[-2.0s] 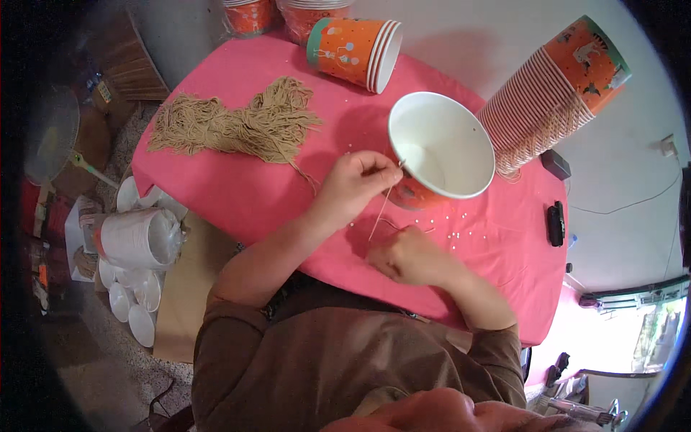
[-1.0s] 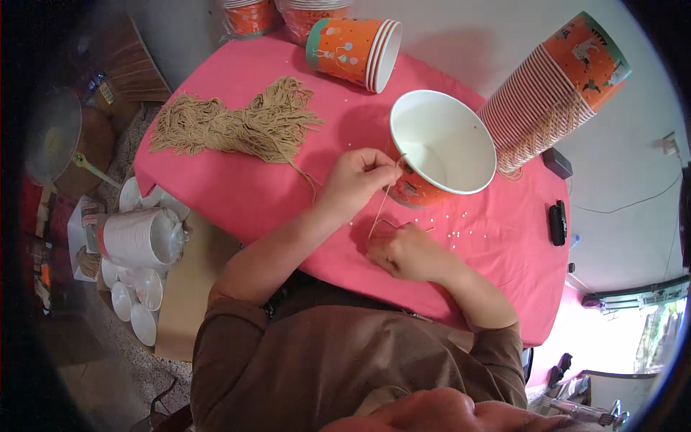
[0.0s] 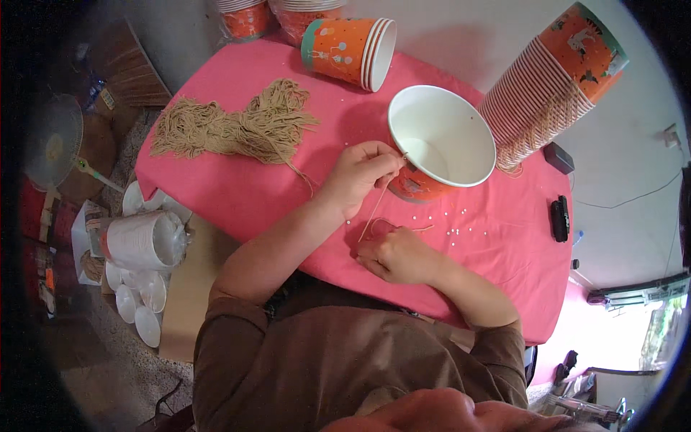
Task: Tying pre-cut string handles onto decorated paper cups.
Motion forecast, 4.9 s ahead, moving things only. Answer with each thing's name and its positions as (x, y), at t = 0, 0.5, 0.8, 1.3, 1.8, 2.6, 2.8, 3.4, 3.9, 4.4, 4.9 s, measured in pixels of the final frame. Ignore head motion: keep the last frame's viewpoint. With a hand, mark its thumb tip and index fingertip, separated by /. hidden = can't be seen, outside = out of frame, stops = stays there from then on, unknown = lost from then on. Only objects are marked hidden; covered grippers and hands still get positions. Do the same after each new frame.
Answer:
orange decorated paper cup: (438, 144) (445, 138) (430, 127) (415, 133) (415, 133) (415, 133) (415, 133) (409, 135) (430, 126) stops
piece of tan string: (371, 214) (375, 212) (385, 189) (457, 92) (440, 123) (398, 125) (400, 122) (383, 133) (403, 130) (404, 119) (417, 120)
left hand: (397, 161)/(397, 165) (404, 147)/(403, 151) (362, 97)/(368, 97) (393, 138)/(394, 127) (419, 147)/(425, 152) (383, 162)/(380, 161) (394, 167)/(393, 163) (388, 182)/(389, 173) (375, 198)/(388, 183) (380, 190)/(391, 176) (389, 167)/(385, 156)
right hand: (368, 263)/(373, 259) (365, 262)/(370, 260) (395, 265)/(393, 262) (524, 116)/(508, 129) (474, 91)/(458, 100) (455, 144)/(456, 124) (410, 173)/(405, 159) (419, 172)/(419, 170) (418, 181)/(419, 176) (412, 183)/(416, 177) (414, 175)/(410, 163)

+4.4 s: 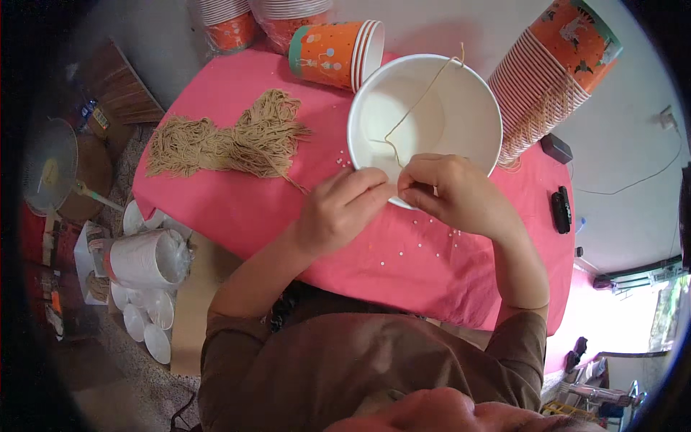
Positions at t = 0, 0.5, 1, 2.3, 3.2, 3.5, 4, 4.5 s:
orange decorated paper cup: (424, 132) (423, 134) (412, 139) stops
piece of tan string: (397, 126) (411, 126) (413, 161) (393, 148) (390, 157) (390, 158) (389, 153) (384, 161)
left hand: (378, 200)/(389, 186) (386, 175)/(381, 165) (359, 138)/(360, 134) (377, 148)/(382, 150) (381, 165)/(388, 159) (384, 166)/(385, 161) (365, 153)/(367, 152) (366, 160)/(370, 156)
right hand: (410, 191)/(414, 184) (411, 182)/(407, 170) (439, 159)/(435, 151) (407, 150)/(407, 133) (398, 162)/(406, 156) (392, 156)/(402, 157) (383, 156)/(395, 153) (390, 167)/(387, 158)

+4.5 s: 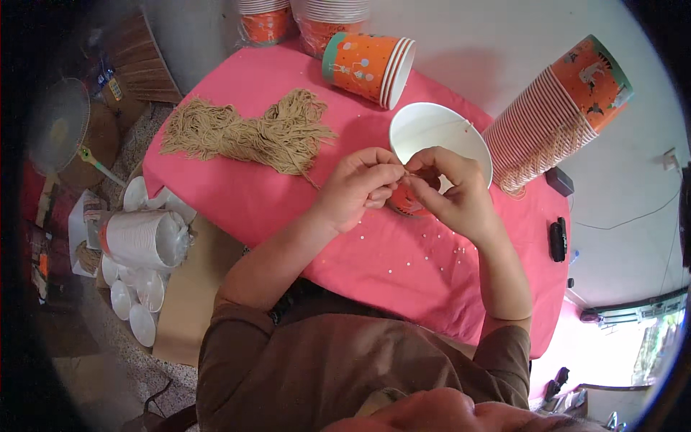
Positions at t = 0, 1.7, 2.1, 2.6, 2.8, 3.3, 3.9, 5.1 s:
orange decorated paper cup: (436, 154) (436, 154) (436, 154) (436, 154) (436, 154) (436, 154) (436, 154) (467, 168)
piece of tan string: (410, 173) (434, 198) (441, 193) (441, 193) (438, 204) (467, 190) (454, 194) (453, 196)
left hand: (393, 170)/(397, 167) (392, 208)/(399, 205) (396, 210)/(398, 210) (401, 196)/(403, 203) (386, 174)/(380, 182) (399, 178)/(400, 179) (400, 166)/(399, 170) (423, 164)/(419, 166)
right hand: (415, 179)/(414, 170) (409, 239)/(407, 227) (417, 228)/(415, 207) (416, 231)/(418, 223) (420, 241)/(424, 236) (419, 220)/(415, 202) (414, 229)/(409, 216) (414, 227)/(416, 221)

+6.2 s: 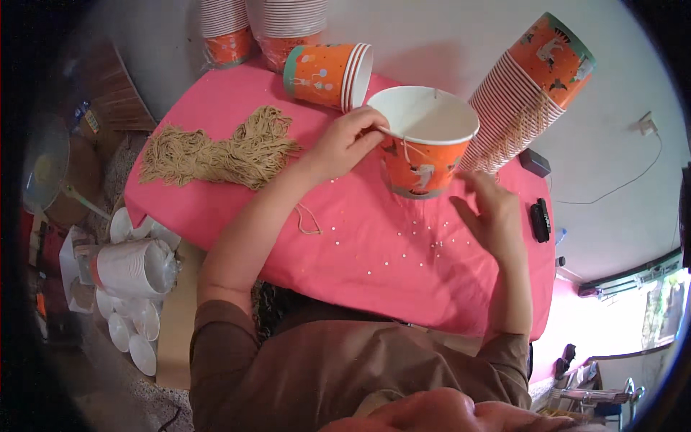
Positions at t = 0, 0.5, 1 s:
orange decorated paper cup: (423, 143) (414, 179) (422, 171)
piece of tan string: (416, 154) (428, 151) (416, 124)
left hand: (382, 137)/(388, 130) (366, 141)/(372, 137) (354, 135)/(363, 135)
right hand: (453, 205)/(458, 181) (466, 219)/(477, 167) (479, 190)/(482, 161)

